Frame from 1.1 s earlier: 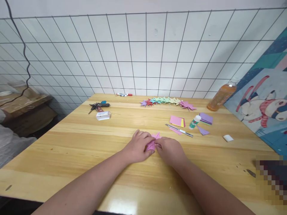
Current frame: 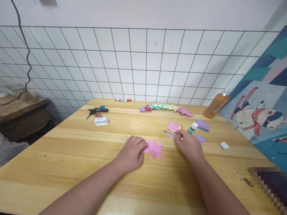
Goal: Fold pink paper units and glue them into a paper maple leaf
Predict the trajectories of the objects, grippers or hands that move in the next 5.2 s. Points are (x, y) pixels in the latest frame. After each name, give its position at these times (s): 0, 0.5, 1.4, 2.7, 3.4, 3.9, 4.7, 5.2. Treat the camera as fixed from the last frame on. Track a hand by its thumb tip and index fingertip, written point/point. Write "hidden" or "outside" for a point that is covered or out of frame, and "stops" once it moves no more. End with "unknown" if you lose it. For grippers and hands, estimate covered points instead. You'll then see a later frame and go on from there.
small pink paper strip: (171, 136) (172, 137) (174, 137) (150, 146) (150, 147) (150, 146) (154, 148) (153, 145)
left hand: (140, 153)/(148, 149) (143, 150)/(149, 147) (143, 147)/(148, 148) (146, 141)/(144, 147) (147, 143)/(145, 147) (148, 145)/(145, 149) (150, 154)/(154, 153) (147, 159)/(157, 151)
right hand: (177, 137)/(175, 135) (178, 139)/(177, 140) (178, 138)/(177, 139) (156, 145)/(155, 143) (158, 146)/(154, 147) (159, 148)/(154, 149) (159, 149)/(159, 155) (161, 145)/(157, 145)

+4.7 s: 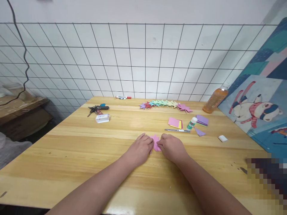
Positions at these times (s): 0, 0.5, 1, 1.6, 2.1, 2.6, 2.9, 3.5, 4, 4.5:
pink paper maple leaf: (156, 144) (155, 142) (155, 142) (156, 144) (153, 140) (156, 142) (151, 141) (156, 131) (149, 131) (148, 135)
left hand: (151, 148)/(155, 147) (149, 152)/(158, 144) (148, 152)/(158, 145) (150, 152)/(156, 138) (153, 157)/(154, 141) (154, 152)/(154, 134) (142, 133)/(143, 121) (138, 128)/(139, 122) (144, 132)/(148, 128) (149, 137)/(143, 124)
right hand: (160, 143)/(160, 149) (162, 139)/(159, 139) (161, 141)/(161, 146) (161, 141)/(156, 139) (159, 155)/(153, 144) (163, 145)/(155, 138) (147, 152)/(152, 151) (165, 136)/(165, 140) (153, 141)/(154, 144) (152, 142)/(152, 132)

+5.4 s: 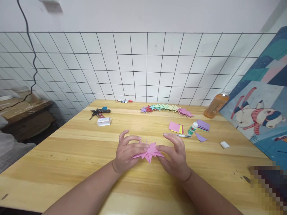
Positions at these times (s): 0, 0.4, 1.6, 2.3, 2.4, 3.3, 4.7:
pink paper maple leaf: (149, 152) (151, 152) (145, 133) (147, 134) (152, 129) hidden (186, 113)
pink square paper sheet: (174, 127) (174, 127) (174, 127) (174, 127) (174, 127) (174, 127) (144, 140)
left hand: (143, 151)/(147, 151) (143, 152)/(148, 154) (143, 137)/(139, 132) (146, 138)/(140, 129) (142, 135)/(138, 127) (148, 138)/(150, 137) (146, 139)/(145, 142)
right hand: (160, 151)/(157, 148) (162, 151)/(158, 153) (157, 145)/(160, 132) (154, 143)/(153, 146) (159, 139)/(158, 142) unknown

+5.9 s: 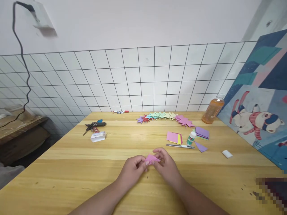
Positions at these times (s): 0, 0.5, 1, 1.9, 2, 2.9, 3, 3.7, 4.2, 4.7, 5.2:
left hand: (149, 162)/(148, 167) (149, 165)/(148, 170) (148, 164)/(145, 174) (148, 166)/(145, 174) (148, 166)/(145, 175) (148, 165)/(146, 175) (148, 166)/(146, 175) (147, 163)/(144, 173) (150, 165)/(149, 173) (148, 163)/(146, 172) (146, 160)/(145, 167)
right hand: (152, 160)/(152, 154) (152, 159)/(151, 164) (153, 159)/(152, 164) (153, 159)/(152, 164) (153, 159)/(152, 164) (150, 166)/(150, 159) (149, 167)/(150, 164) (156, 156)/(156, 160) (151, 163)/(153, 166) (153, 159)/(154, 163) (157, 154)/(156, 158)

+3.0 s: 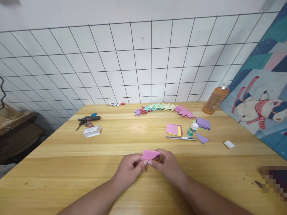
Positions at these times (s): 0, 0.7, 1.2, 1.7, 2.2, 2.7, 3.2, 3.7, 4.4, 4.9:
pink square paper sheet: (150, 155) (148, 154) (150, 156) (152, 152) (149, 149) (150, 148) (148, 154) (145, 152) (149, 151) (149, 153)
left hand: (147, 161)/(145, 170) (146, 158)/(142, 168) (149, 160)/(148, 168) (147, 158)/(145, 167) (145, 155)/(144, 162) (142, 152)/(143, 160) (143, 154)/(150, 159) (140, 149)/(148, 154) (143, 152)/(147, 154) (145, 154)/(149, 154)
right hand: (148, 163)/(149, 159) (156, 151)/(156, 155) (149, 159)/(152, 161) (152, 154)/(154, 158) (156, 149)/(155, 153) (158, 147)/(158, 152) (155, 150)/(154, 153) (153, 153)/(152, 154) (154, 153)/(153, 144) (155, 160)/(154, 155)

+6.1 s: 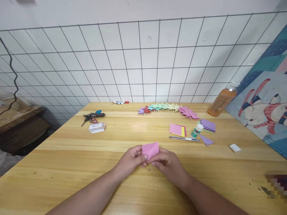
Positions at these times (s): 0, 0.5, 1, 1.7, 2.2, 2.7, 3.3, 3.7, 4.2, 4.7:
pink square paper sheet: (151, 150) (152, 151) (154, 151) (156, 147) (154, 148) (155, 148) (154, 148) (154, 148) (158, 152) (163, 146)
left hand: (150, 156)/(151, 154) (151, 157)/(150, 158) (154, 160)/(154, 162) (152, 155)/(152, 159) (154, 157)/(153, 162) (154, 157)/(153, 161) (152, 156)/(153, 158) (151, 154)/(150, 157) (152, 157)/(151, 158) (147, 148)/(146, 147)
right hand: (154, 162)/(148, 161) (155, 160)/(151, 158) (155, 154)/(157, 156) (157, 150)/(160, 151) (156, 152)/(158, 152) (153, 155)/(153, 154) (155, 151)/(157, 155) (158, 149)/(158, 154) (155, 154)/(157, 158) (160, 148)/(159, 148)

